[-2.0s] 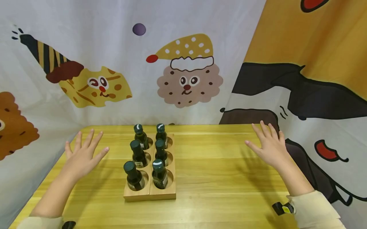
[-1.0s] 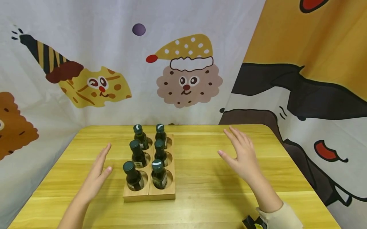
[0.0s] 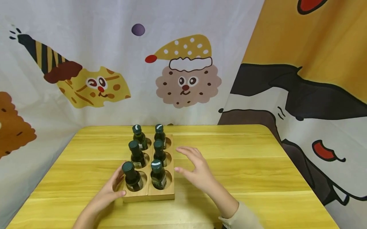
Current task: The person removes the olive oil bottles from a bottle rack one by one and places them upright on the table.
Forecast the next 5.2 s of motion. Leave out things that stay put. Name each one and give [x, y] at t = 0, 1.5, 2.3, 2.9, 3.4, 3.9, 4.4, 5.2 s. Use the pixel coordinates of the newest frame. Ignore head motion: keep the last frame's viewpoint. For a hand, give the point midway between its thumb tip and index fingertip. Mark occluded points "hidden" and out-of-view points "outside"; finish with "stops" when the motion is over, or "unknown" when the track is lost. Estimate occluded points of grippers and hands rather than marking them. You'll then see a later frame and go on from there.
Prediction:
olive oil bottle with white-striped green cap: [158, 175] [158, 175] [169, 160] [185, 142] [189, 132] [189, 131] [189, 137] [188, 139]
left hand: [127, 175] [129, 183] stops
right hand: [176, 159] [155, 168] [169, 151] [186, 132] [190, 120] [190, 120] [190, 127] [190, 129]

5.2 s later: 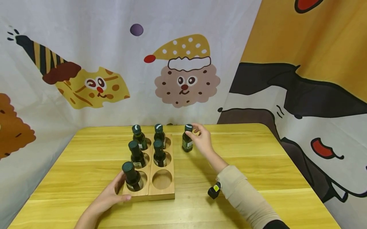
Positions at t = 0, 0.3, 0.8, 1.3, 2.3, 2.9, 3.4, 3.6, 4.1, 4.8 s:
dark olive oil bottle with plain green cap: [159, 153] [159, 153] [159, 153] [159, 153] [159, 154] [160, 151] [171, 148] [176, 147] [193, 143] [205, 134]
right hand: [189, 128] [191, 124] [174, 135] [162, 143] [157, 145] [159, 141] [170, 138] [176, 136] [195, 132] [208, 122]

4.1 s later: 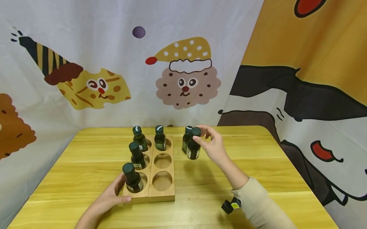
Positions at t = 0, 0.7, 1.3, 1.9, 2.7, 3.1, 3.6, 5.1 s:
dark olive oil bottle with plain green cap: [194, 144] [206, 135] [206, 132] [205, 138] stops
right hand: [195, 133] [209, 123] [209, 121] [207, 129] [208, 129] [204, 122] [180, 123] [159, 129]

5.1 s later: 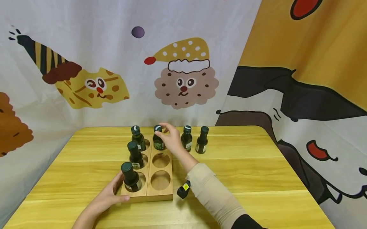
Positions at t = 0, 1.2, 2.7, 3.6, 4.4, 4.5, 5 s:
green-labeled olive oil bottle with white-striped cap: [158, 138] [163, 134] [209, 134] [223, 129] [221, 135] [221, 136] [219, 140]
right hand: [157, 129] [163, 121] [214, 123] [230, 117] [226, 125] [226, 126] [224, 130]

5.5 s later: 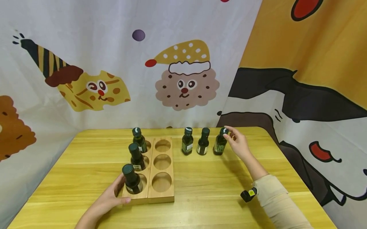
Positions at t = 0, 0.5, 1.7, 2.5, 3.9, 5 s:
dark olive oil bottle with plain green cap: [132, 179] [132, 179] [132, 179] [132, 179] [133, 179] [160, 158]
right hand: [225, 131] [233, 124] [169, 152] [131, 172] [127, 169] [157, 147]

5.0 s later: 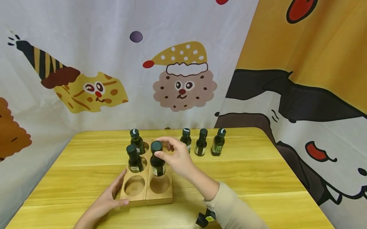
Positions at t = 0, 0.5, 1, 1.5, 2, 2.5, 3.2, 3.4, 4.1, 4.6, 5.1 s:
dark olive oil bottle with plain green cap: [158, 159] [175, 153] [185, 151] [186, 155] [186, 158] stops
right hand: [155, 148] [175, 142] [186, 140] [187, 145] [188, 148] [188, 148] [181, 142] [171, 144] [143, 147] [132, 149] [130, 150]

